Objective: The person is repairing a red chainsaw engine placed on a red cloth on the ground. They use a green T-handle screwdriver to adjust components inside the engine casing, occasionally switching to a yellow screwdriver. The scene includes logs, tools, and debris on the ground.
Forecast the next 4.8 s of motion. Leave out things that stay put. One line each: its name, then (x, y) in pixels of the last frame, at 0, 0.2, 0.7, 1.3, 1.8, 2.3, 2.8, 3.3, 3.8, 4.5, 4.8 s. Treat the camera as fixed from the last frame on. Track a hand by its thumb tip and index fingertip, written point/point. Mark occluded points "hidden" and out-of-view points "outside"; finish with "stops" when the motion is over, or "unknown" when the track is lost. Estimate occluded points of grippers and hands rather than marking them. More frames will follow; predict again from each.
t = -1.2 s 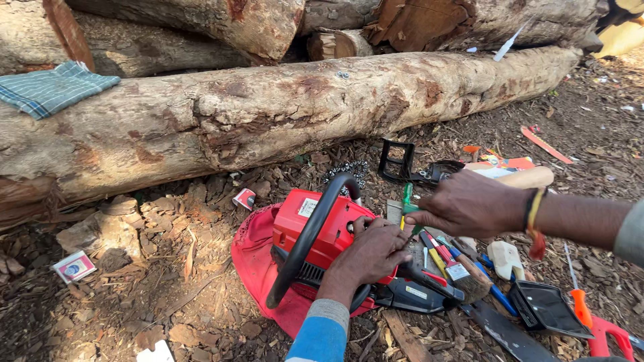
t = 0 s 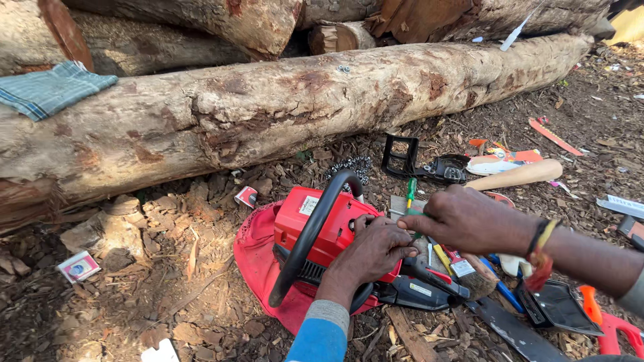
green T-handle screwdriver: (413, 217) (421, 216) (418, 225) (423, 227) (417, 233) (411, 229) (406, 216) (414, 216) (383, 211) (392, 213) (410, 211)
left hand: (415, 257)/(410, 254) (418, 255)/(411, 251) (416, 256)/(410, 254) (412, 254)/(408, 252) (412, 253)/(406, 252) (411, 255)/(406, 252) (412, 253)/(410, 252) (411, 240)/(404, 242) (392, 240)/(388, 238) (398, 239)/(384, 243) (414, 240)/(399, 248)
right hand: (409, 226)/(440, 230) (414, 229)/(398, 217) (406, 226)/(403, 220) (416, 195)/(417, 180) (425, 254)/(424, 221) (404, 245)/(422, 221) (397, 223)/(410, 210) (558, 290)/(549, 285) (515, 300)/(542, 310) (525, 313)/(520, 302) (514, 307)/(532, 315)

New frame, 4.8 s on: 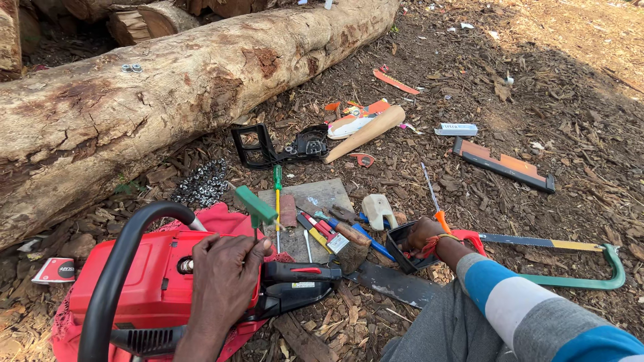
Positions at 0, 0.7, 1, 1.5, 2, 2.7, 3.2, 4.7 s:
green T-handle screwdriver: (256, 211) (224, 182) (252, 207) (246, 231) (245, 240) (308, 251) (319, 249) (35, 172)
left hand: (267, 242)/(259, 254) (256, 213)/(266, 223) (285, 225)/(304, 235) (270, 246)/(290, 251) (270, 250)/(289, 260) (312, 293)/(314, 313) (306, 283)/(297, 304) (46, 247)/(46, 239)
right hand: (395, 249)/(409, 249) (410, 200)/(403, 197) (315, 244)/(309, 233) (282, 273)/(279, 262) (289, 282)/(284, 266) (300, 266)/(293, 281) (318, 259)/(308, 268) (61, 230)/(72, 209)

